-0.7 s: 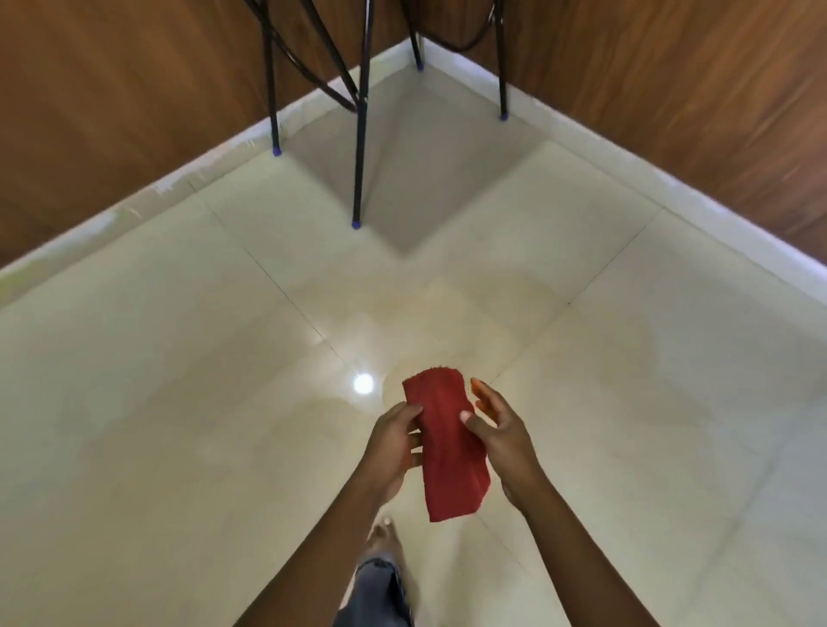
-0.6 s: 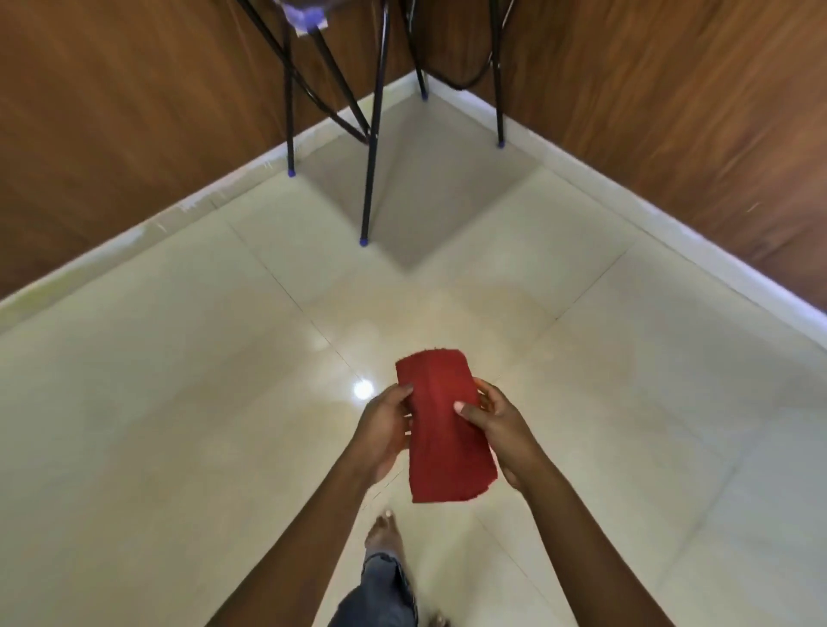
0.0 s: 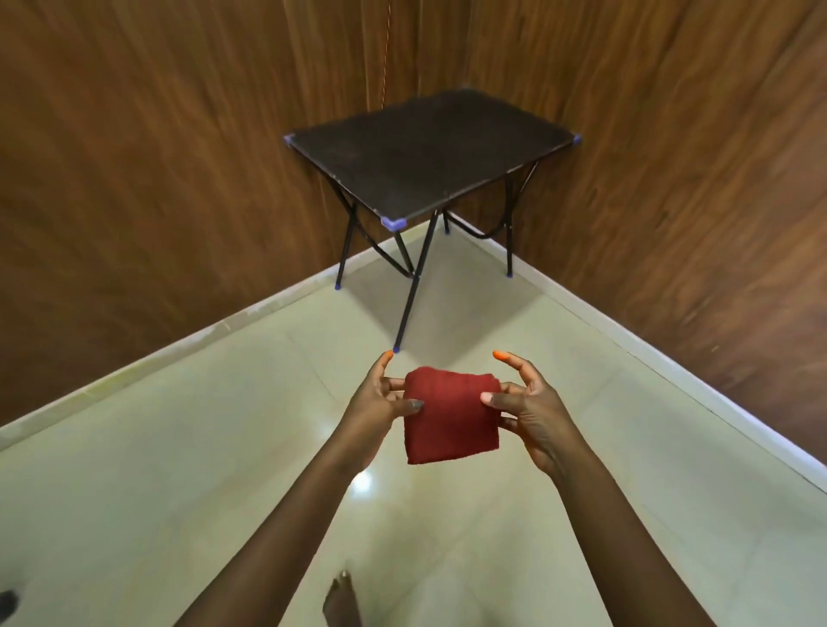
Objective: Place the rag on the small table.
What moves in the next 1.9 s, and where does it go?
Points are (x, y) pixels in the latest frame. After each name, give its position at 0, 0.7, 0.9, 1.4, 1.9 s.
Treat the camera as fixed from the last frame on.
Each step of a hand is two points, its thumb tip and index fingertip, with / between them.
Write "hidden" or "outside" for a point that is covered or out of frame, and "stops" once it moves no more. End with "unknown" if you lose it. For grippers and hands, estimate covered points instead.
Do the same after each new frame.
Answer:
red folded rag: (451, 415) (414, 246) (430, 209) (418, 170) (404, 187)
left hand: (420, 407)/(391, 354) (398, 234)/(404, 216) (417, 202)/(415, 184) (403, 164)/(397, 167) (395, 186)/(385, 178)
right hand: (481, 399)/(488, 355) (434, 238)/(441, 237) (449, 197)/(451, 193) (430, 161)/(427, 162) (413, 187)/(420, 181)

